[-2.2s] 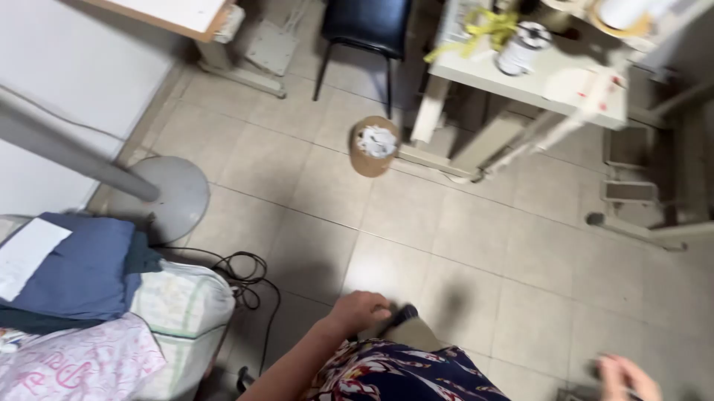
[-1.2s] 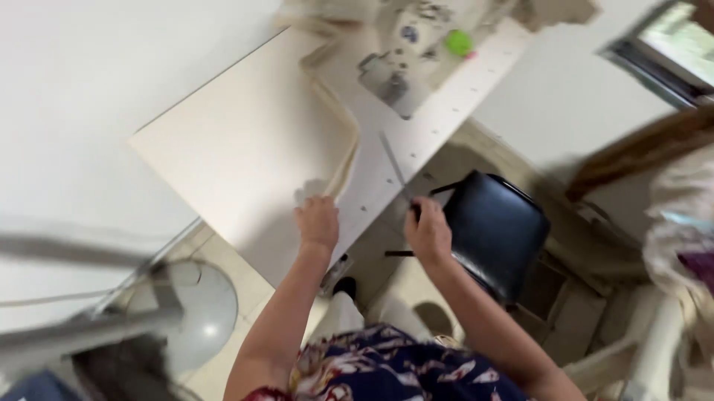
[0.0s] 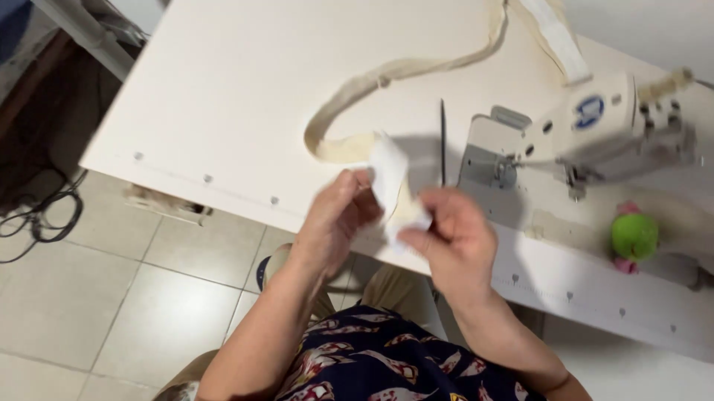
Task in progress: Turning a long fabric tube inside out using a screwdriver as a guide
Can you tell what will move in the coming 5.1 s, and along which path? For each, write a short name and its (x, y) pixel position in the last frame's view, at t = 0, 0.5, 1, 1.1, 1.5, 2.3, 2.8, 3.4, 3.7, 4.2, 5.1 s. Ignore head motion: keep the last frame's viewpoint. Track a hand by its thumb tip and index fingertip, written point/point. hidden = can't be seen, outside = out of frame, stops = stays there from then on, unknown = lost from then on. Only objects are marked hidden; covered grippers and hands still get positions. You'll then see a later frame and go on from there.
long cream and white fabric tube: (379, 78) (345, 274) (375, 210) (369, 194) (327, 294) (304, 334) (257, 321) (302, 281) (292, 284) (293, 272) (287, 271)
left hand: (352, 173)/(376, 180) (322, 240)/(331, 234) unknown
right hand: (397, 236)/(423, 199) (375, 372)/(374, 309) (444, 39)/(450, 28) (437, 20)/(442, 23) (320, 216)/(310, 200) (334, 333)/(355, 327) (289, 147)/(292, 135) (391, 227)/(378, 223) (410, 246)/(375, 220) (372, 264)/(381, 244) (376, 256)/(386, 238)

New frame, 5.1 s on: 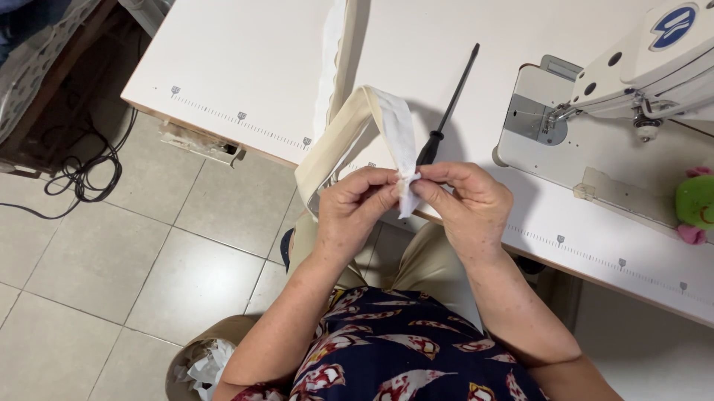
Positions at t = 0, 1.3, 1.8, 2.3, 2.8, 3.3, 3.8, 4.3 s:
long cream and white fabric tube: (329, 150) (327, 156) (326, 159) (325, 160) (325, 160) (328, 159) (324, 165) (317, 169)
left hand: (407, 189)/(405, 180) (397, 189)/(393, 184) (395, 184)/(393, 173) (383, 176)/(381, 174) (392, 186)/(390, 181) (392, 180)/(392, 180) (371, 173)/(384, 194) (353, 135)/(373, 138)
right hand: (414, 183)/(425, 165) (413, 173)/(425, 161) (408, 177)/(431, 143) (401, 175)/(399, 170) (408, 175)/(411, 176) (410, 178)/(407, 169) (401, 183)/(408, 177) (427, 136)/(469, 120)

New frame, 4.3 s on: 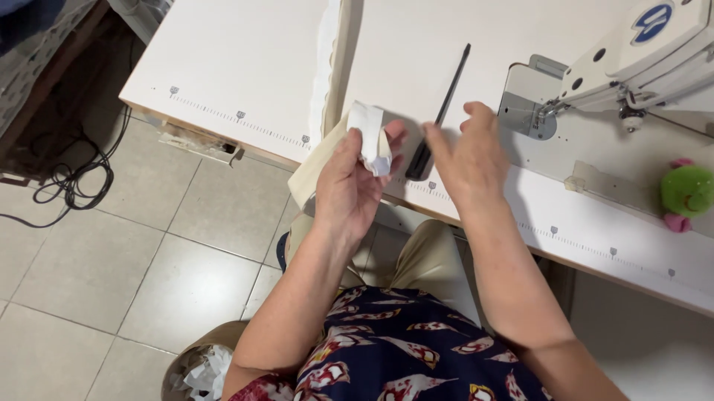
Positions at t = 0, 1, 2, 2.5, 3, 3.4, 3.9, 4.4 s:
long black screwdriver: (441, 114) (459, 237) (479, 250) (476, 258) (467, 252) (467, 253) (504, 239) (549, 216)
long cream and white fabric tube: (318, 162) (326, 160) (330, 160) (326, 171) (326, 191) (337, 199) (367, 148) (513, 52)
left hand: (353, 126)/(372, 130) (385, 148)/(402, 135) (414, 156)/(419, 155) (418, 175)/(427, 180) (392, 154)/(415, 160) (432, 191)/(437, 194) (277, 164)/(372, 160) outside
right hand: (423, 129)/(462, 113) (479, 277)/(471, 249) (498, 292)/(487, 265) (495, 295)/(481, 271) (490, 288)/(476, 266) (479, 278)/(466, 256) (523, 278)/(511, 249) (544, 266)/(539, 235)

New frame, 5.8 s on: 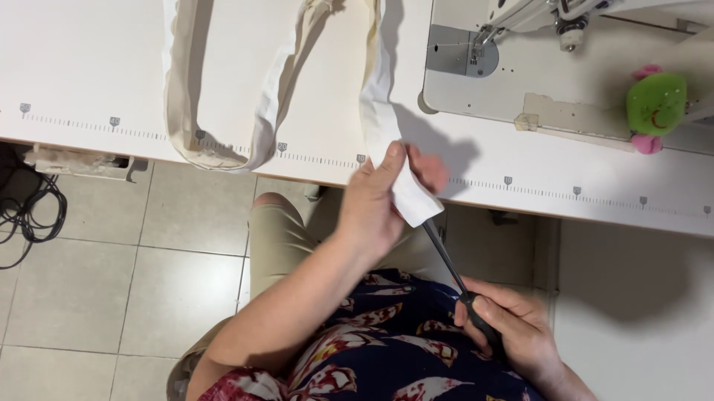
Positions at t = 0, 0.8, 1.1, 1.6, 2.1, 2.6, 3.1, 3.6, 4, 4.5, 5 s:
long black screwdriver: (452, 271) (454, 263) (455, 258) (460, 270) (464, 266) (474, 243) (428, 186) (505, 251) (465, 231) (454, 228) (442, 224)
long cream and white fabric tube: (284, 67) (294, 82) (293, 98) (302, 125) (333, 137) (383, 75) (340, 73) (296, 19) (299, 15) (311, 10) (284, 16)
left hand: (397, 147)/(410, 151) (393, 134)/(413, 135) (435, 162)/(458, 181) (401, 143)/(416, 145) (417, 182)/(410, 149) (300, 11)/(326, 36) (408, 149)/(411, 152) (340, 96)/(374, 111) (347, 101)/(374, 118) (357, 107)/(380, 124) (373, 117)/(381, 107)
right hand: (481, 303)/(461, 275) (478, 287)/(468, 279) (472, 273)/(467, 268) (475, 278)/(463, 271) (464, 268)/(459, 228) (462, 229)/(455, 191) (421, 202)/(450, 144) (543, 310)/(534, 269) (500, 282)/(490, 246) (485, 276)/(478, 242) (470, 277)/(465, 244)

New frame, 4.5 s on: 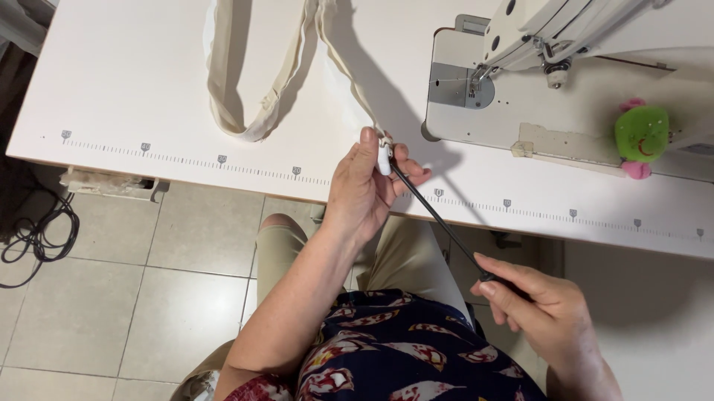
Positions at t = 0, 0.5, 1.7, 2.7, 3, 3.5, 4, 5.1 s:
long black screwdriver: (457, 243) (445, 239) (451, 230) (427, 217) (427, 220) (437, 218) (433, 226) (458, 263)
long cream and white fabric tube: (329, 50) (306, 55) (307, 42) (308, 41) (336, 58) (329, 66) (325, 77) (340, 124)
left hand: (367, 132)/(388, 147) (382, 141)/(389, 132) (356, 145)/(352, 151) (363, 80)/(362, 87) (370, 104)/(382, 107) (414, 148)/(434, 146) (393, 106)/(400, 124) (437, 175)/(454, 220)
right hand: (487, 288)/(480, 256) (474, 290)/(467, 258) (479, 278)/(470, 249) (445, 249)/(437, 221) (443, 249)/(435, 221) (453, 249)/(446, 219) (451, 261)/(443, 231) (462, 270)/(474, 205)

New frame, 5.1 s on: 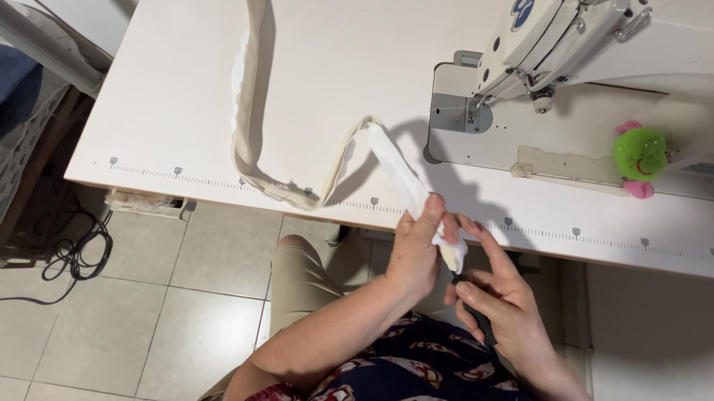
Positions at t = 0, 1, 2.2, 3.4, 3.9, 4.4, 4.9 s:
long black screwdriver: (457, 278) (481, 291) (459, 282) (463, 282) (461, 283) (459, 277) (452, 278)
long cream and white fabric tube: (346, 150) (386, 118) (368, 119) (372, 130) (356, 136) (363, 133) (343, 135)
left hand: (434, 195)/(451, 236) (356, 79)/(327, 80) (398, 185)/(420, 191) (405, 197)/(395, 220) (357, 155)/(373, 152) (366, 150)/(385, 149) (351, 150)/(369, 149)
right hand: (461, 285)/(472, 224) (490, 302)/(473, 273) (469, 307)/(465, 291) (469, 300)/(467, 288) (462, 302)/(469, 287) (461, 293)/(461, 266) (448, 297)/(452, 267)

